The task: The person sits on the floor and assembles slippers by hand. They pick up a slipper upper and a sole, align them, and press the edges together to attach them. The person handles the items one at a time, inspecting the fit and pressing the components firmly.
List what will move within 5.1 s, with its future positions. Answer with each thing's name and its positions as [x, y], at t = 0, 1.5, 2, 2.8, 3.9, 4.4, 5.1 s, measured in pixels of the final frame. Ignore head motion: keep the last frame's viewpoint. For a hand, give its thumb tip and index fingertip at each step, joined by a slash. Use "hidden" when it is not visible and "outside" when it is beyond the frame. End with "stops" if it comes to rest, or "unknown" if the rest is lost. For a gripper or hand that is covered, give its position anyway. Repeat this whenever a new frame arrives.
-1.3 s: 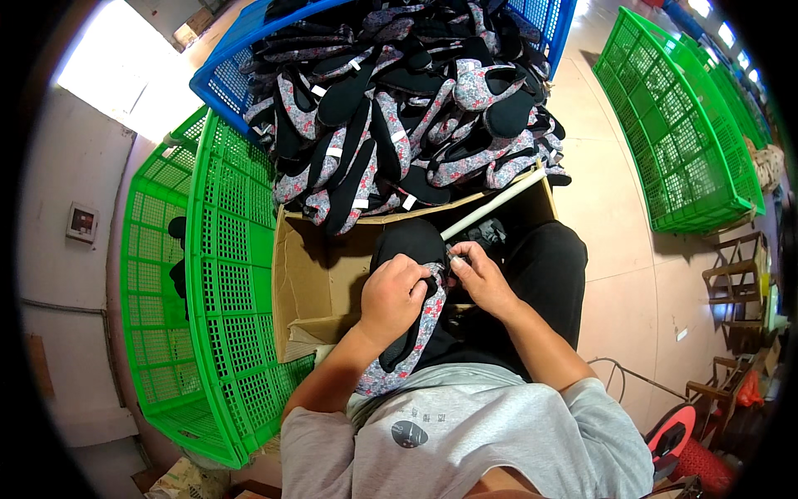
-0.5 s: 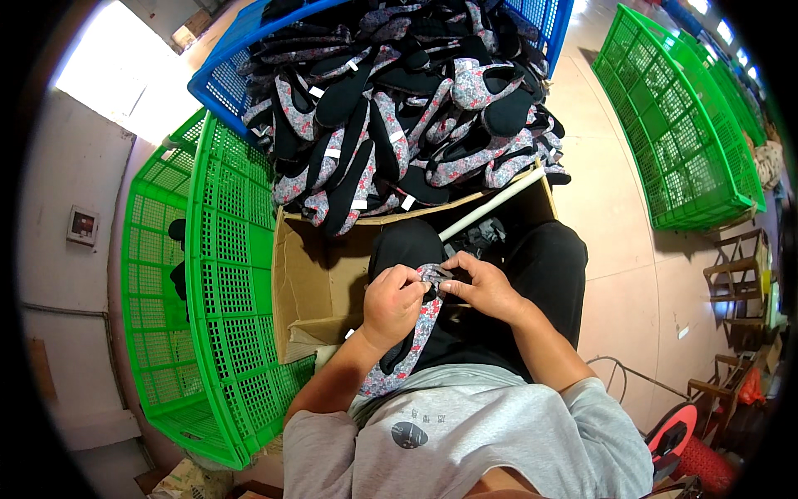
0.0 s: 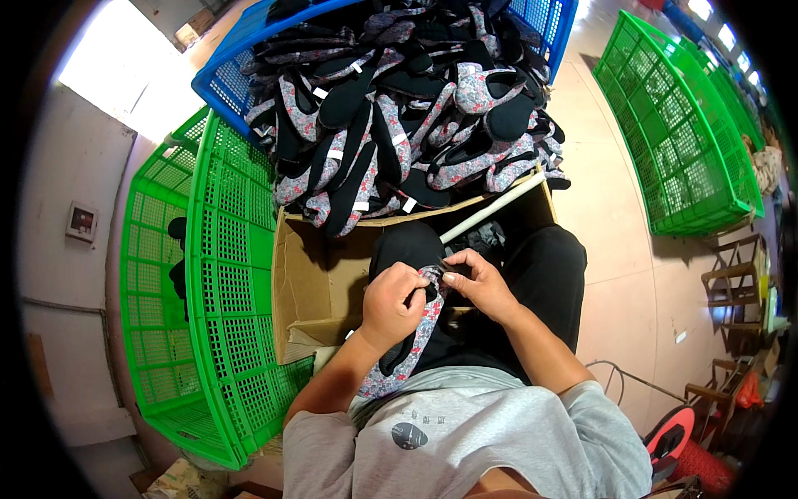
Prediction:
black slipper with floral lining: [409, 342] [401, 332] [401, 332] [404, 343] [439, 314] [433, 311] [428, 322]
small black thread snips: [446, 268] [487, 243] [474, 257] [456, 272] [474, 245] [462, 259] [471, 293]
left hand: [419, 289]/[424, 281] [445, 237]/[449, 233] [405, 287]/[421, 246] [429, 302]/[433, 259] [451, 255]/[449, 226] [421, 263]/[427, 252] [410, 315]/[425, 297]
right hand: [446, 278]/[445, 265] [490, 242]/[484, 244] [457, 266]/[460, 259] [447, 281]/[447, 269] [467, 261]/[466, 231] [457, 275]/[455, 247] [446, 304]/[443, 288]

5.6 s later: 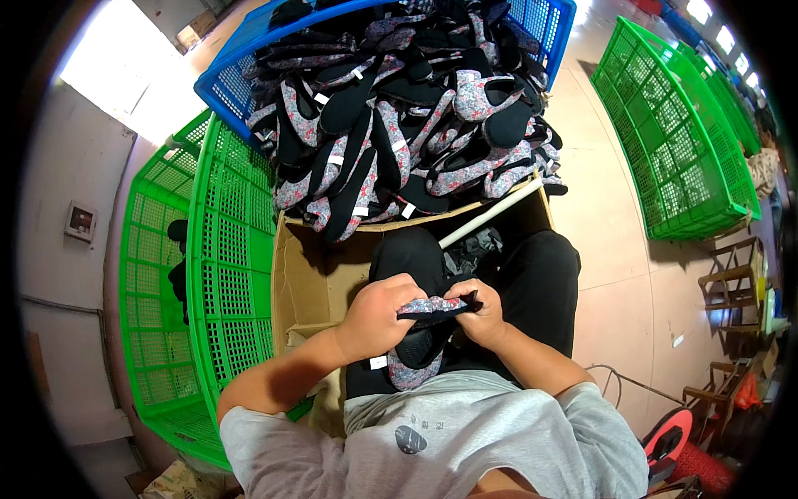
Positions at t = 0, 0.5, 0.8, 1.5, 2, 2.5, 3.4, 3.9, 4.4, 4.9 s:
black slipper with floral lining: [424, 328] [437, 332] [443, 335] [409, 316] [382, 256] [408, 272] [407, 294] [414, 290] [427, 280] [372, 251]
small black thread snips: [469, 298] [461, 276] [460, 282] [456, 279] [472, 272] [477, 282] [469, 295] [469, 290] [459, 269] [450, 280]
left hand: [415, 314]/[424, 300] [438, 308]/[453, 310] [437, 308]/[460, 315] [384, 296]/[392, 259] [337, 261]/[343, 243] [394, 265]/[393, 254] [411, 282]/[410, 282] [417, 278]/[412, 275] [434, 264]/[428, 261] [441, 268]/[441, 264]
right hand: [451, 307]/[448, 295] [444, 298]/[445, 287] [446, 308]/[450, 302] [436, 289]/[434, 284] [444, 286]/[448, 271] [451, 290]/[455, 270] [448, 301]/[445, 283] [448, 300]/[446, 280] [464, 279]/[458, 268] [454, 292]/[449, 282]

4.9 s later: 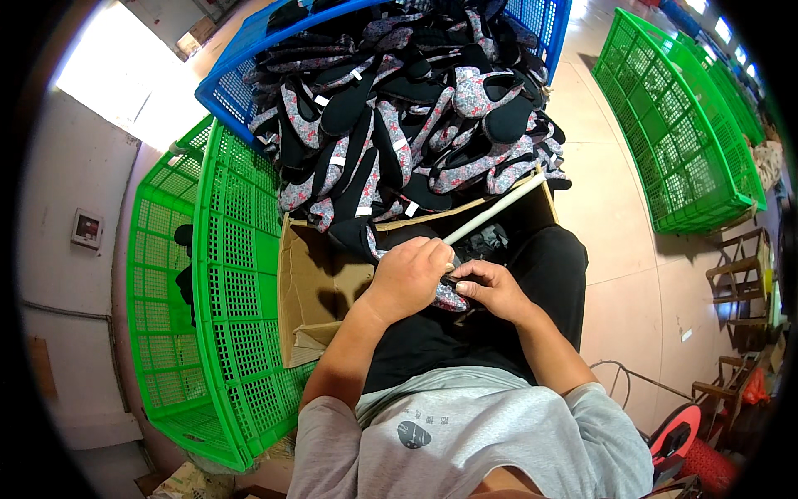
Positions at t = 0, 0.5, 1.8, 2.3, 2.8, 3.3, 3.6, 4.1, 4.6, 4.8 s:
black slipper with floral lining: [374, 249] [371, 249] [422, 291] [418, 281] [412, 260] [490, 239] [505, 258] [445, 301] stops
small black thread snips: [454, 277] [454, 275] [491, 253] [480, 254] [499, 246] [561, 258] [545, 266] [465, 313] [466, 280] [468, 281]
left hand: [443, 265]/[443, 261] [445, 260]/[443, 257] [412, 296]/[405, 265] [411, 296]/[400, 261] [425, 302]/[445, 281] [481, 255]/[480, 242] [481, 247]/[490, 249] [433, 289]/[429, 291] [425, 296]/[416, 296] [369, 389]/[356, 350]
right hand: [458, 288]/[452, 279] [457, 287]/[454, 277] [477, 252]/[471, 254] [472, 254]/[472, 245] [483, 250]/[471, 242] [526, 254]/[533, 237] [515, 270]/[525, 253] [448, 330]/[453, 310] [441, 299]/[448, 290] [445, 302]/[452, 291]

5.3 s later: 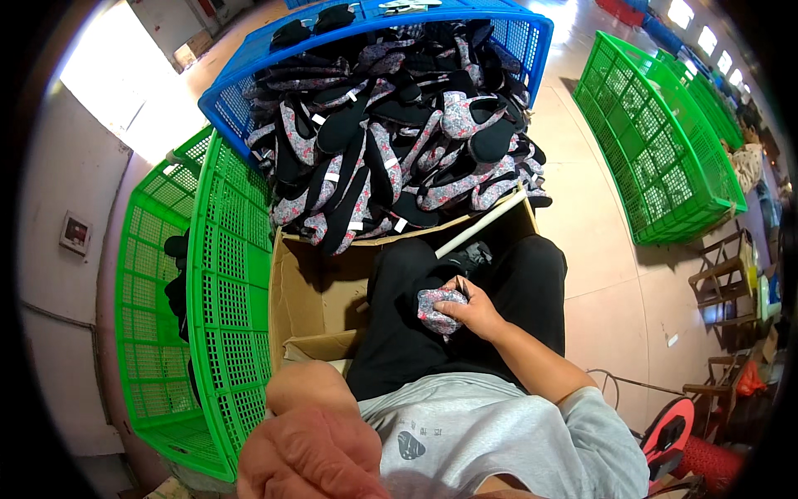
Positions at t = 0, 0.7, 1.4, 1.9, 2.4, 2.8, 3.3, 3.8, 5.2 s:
black slipper with floral lining: [436, 309] [435, 309] [449, 300] [439, 282] [416, 278] [404, 277] [406, 274] [416, 262] [413, 263]
small black thread snips: [461, 288] [460, 286] [485, 281] [473, 256] [450, 263] [437, 277] [449, 267] [449, 264] [450, 272]
right hand: [436, 307]/[443, 297] [436, 306]/[440, 297] [455, 291]/[461, 283] [446, 264]/[449, 260] [423, 265]/[427, 262] [417, 281]/[418, 281] [434, 272]/[429, 275] [448, 281]/[446, 270] [443, 286]/[440, 280]

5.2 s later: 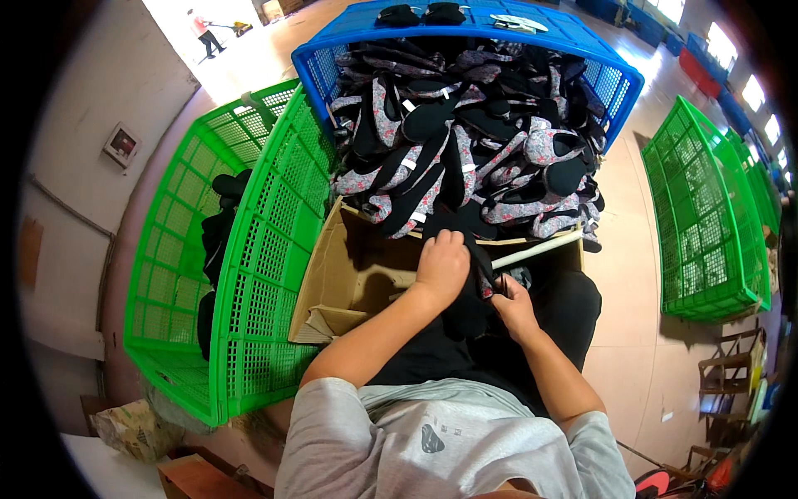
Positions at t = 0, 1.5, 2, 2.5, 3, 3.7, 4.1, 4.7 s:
black slipper with floral lining: [469, 268] [477, 254] [502, 237] [500, 239] [470, 295] stops
small black thread snips: [501, 287] hidden hidden hidden [553, 271] [546, 282] [546, 288] [551, 277]
left hand: [460, 261]/[460, 258] [509, 335]/[497, 329] [515, 314]/[507, 295] [448, 250]/[477, 237] [499, 319]/[490, 313] [514, 309]/[522, 298] [521, 321]/[526, 307] [515, 303]/[516, 301]
right hand: [491, 298]/[490, 291] [512, 282]/[493, 282] [521, 278]/[514, 262] [518, 281]/[515, 265] [544, 270]/[533, 265] [529, 283]/[525, 282] [529, 288]/[526, 284] [542, 273]/[530, 274]

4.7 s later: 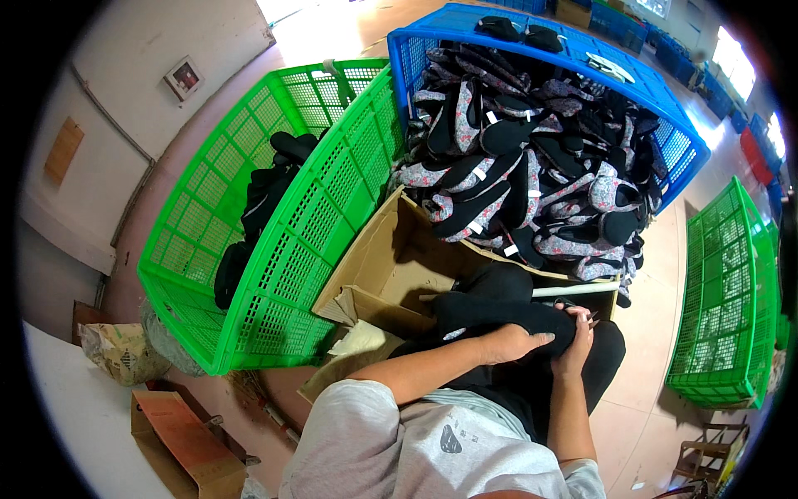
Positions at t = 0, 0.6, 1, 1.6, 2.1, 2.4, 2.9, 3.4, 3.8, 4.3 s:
black slipper with floral lining: [505, 317] [503, 319] [525, 309] [520, 307] [521, 323] [516, 330] [516, 347] [519, 292] [522, 290] [528, 290]
small black thread snips: [589, 319] [581, 323] [603, 325] [597, 323] [608, 327] [603, 324] [594, 319] [574, 319] [563, 315] [585, 315]
left hand: [551, 335]/[549, 334] [548, 342]/[546, 341] [515, 319]/[526, 319] [469, 262]/[474, 254] [484, 279]/[484, 284] [495, 308]/[500, 304] [527, 334]/[528, 332] [511, 254]/[523, 269] [519, 266]/[524, 273] [526, 274]/[527, 277]
right hand: [582, 314]/[571, 312] [572, 315]/[565, 315] [590, 313]/[582, 317] [593, 309]/[581, 317] [602, 314]/[588, 315] [599, 312]/[582, 314] [585, 309]/[571, 309] [560, 319]/[552, 303] [548, 309]/[546, 316] [570, 305]/[566, 301]

